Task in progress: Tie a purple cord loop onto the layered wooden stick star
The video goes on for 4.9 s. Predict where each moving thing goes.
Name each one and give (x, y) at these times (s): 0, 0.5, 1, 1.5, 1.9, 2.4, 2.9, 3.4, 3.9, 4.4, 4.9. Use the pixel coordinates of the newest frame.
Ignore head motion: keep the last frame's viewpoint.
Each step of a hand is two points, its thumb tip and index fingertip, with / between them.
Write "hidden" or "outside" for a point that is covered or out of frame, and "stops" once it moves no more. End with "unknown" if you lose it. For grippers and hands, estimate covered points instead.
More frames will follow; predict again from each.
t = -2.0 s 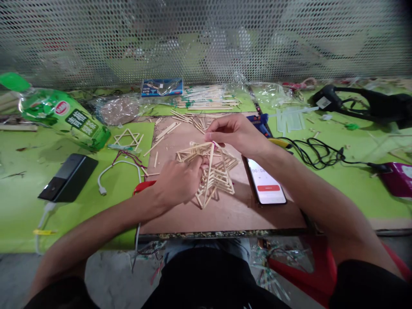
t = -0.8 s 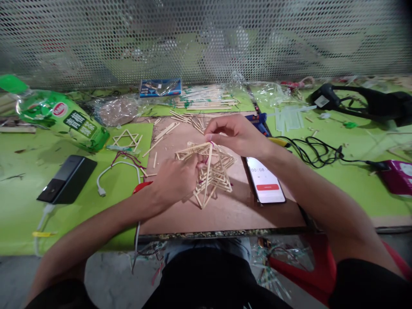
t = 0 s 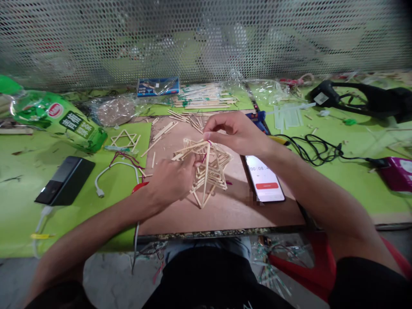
purple cord: (208, 144) (208, 144) (208, 144) (209, 146) (210, 158) (207, 169) (211, 168) (219, 160) (216, 155) (218, 159) (218, 159)
left hand: (195, 164)/(192, 162) (192, 165)/(191, 162) (193, 165)/(192, 164) (194, 166)/(194, 160) (195, 168)/(194, 163) (195, 166)/(198, 163) (190, 180)/(197, 142) (186, 180)/(195, 142) (188, 188)/(191, 144) (190, 188)/(191, 142) (186, 183)/(187, 142)
right hand: (203, 140)/(206, 140) (202, 140)/(206, 139) (202, 140)/(206, 140) (207, 136)/(212, 138) (219, 152)/(224, 159) (216, 172)/(214, 173) (215, 168)/(210, 169) (230, 159)/(225, 160) (217, 155)/(213, 155) (260, 140)/(266, 147) (265, 131)/(260, 126)

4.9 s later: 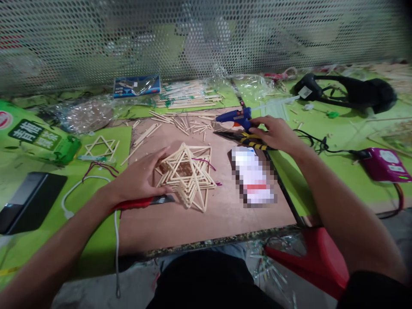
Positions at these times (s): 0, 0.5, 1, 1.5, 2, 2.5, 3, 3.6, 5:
layered wooden stick star: (187, 175) (186, 176) (186, 175) (184, 175) (184, 169) (185, 172) (185, 174) (183, 173) (181, 164)
purple cord: (205, 162) (205, 162) (205, 162) (205, 162) (205, 162) (196, 157) (194, 161) (195, 156) (197, 150)
red utility knife: (145, 203) (145, 203) (145, 203) (150, 217) (154, 214) stops
left hand: (170, 191)/(170, 147) (172, 194)/(172, 148) (152, 209)/(141, 163) (152, 221)/(157, 193) (162, 174)/(156, 140) (160, 166)/(152, 141) (174, 181)/(178, 169) (166, 179)/(172, 166) (168, 186)/(157, 144)
right hand: (251, 129)/(246, 123) (253, 128)/(248, 124) (273, 122)/(285, 136) (202, 200)/(207, 183) (189, 190)/(194, 190) (198, 161)/(196, 158) (200, 164)/(195, 163) (206, 157)/(205, 156) (205, 155)/(202, 151)

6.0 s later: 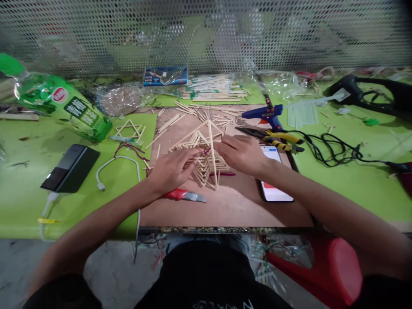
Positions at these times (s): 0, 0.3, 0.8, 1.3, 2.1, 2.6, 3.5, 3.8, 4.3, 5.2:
purple cord: (209, 150) (205, 150) (202, 152) (204, 153) stops
left hand: (194, 162)/(200, 152) (193, 159)/(200, 153) (194, 160)/(199, 154) (195, 164)/(201, 153) (197, 161)/(205, 146) (195, 160)/(203, 148) (196, 164)/(203, 145) (197, 164)/(202, 143) (196, 164)/(202, 143) (198, 166)/(201, 150)
right hand: (221, 148)/(213, 148) (218, 147)/(212, 150) (212, 149)/(204, 152) (209, 155)/(206, 156) (212, 156)/(212, 161) (201, 159)/(208, 165) (204, 155)/(209, 158) (204, 156)/(207, 158) (206, 157)/(203, 160) (207, 158)/(203, 160)

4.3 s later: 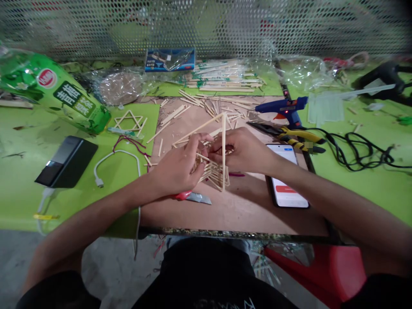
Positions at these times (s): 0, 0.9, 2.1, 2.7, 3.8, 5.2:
left hand: (202, 163)/(210, 140) (204, 165)/(208, 147) (196, 156)/(205, 143) (198, 160)/(202, 138) (199, 156)/(201, 136) (199, 162)/(201, 138)
right hand: (213, 156)/(209, 158) (214, 157)/(210, 159) (206, 159)/(205, 157) stops

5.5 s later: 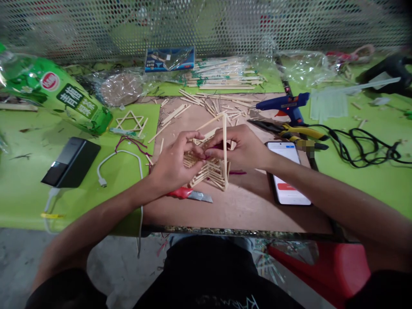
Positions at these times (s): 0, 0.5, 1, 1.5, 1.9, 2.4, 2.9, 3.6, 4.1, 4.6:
purple cord: (212, 149) (214, 150) (213, 152) (213, 150) (214, 148) (213, 150) (212, 154) (208, 156) (201, 157) (199, 155)

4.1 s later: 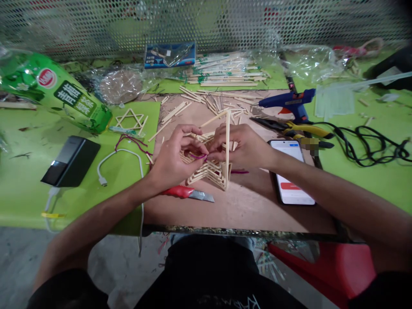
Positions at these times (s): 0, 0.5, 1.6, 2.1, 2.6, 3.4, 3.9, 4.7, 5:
left hand: (205, 159)/(202, 134) (201, 156)/(198, 134) (201, 163)/(201, 140) (199, 159)/(205, 147) (199, 161)/(206, 142) (200, 160)/(204, 141) (200, 159)/(208, 144) (198, 162)/(205, 138) (200, 162)/(206, 138)

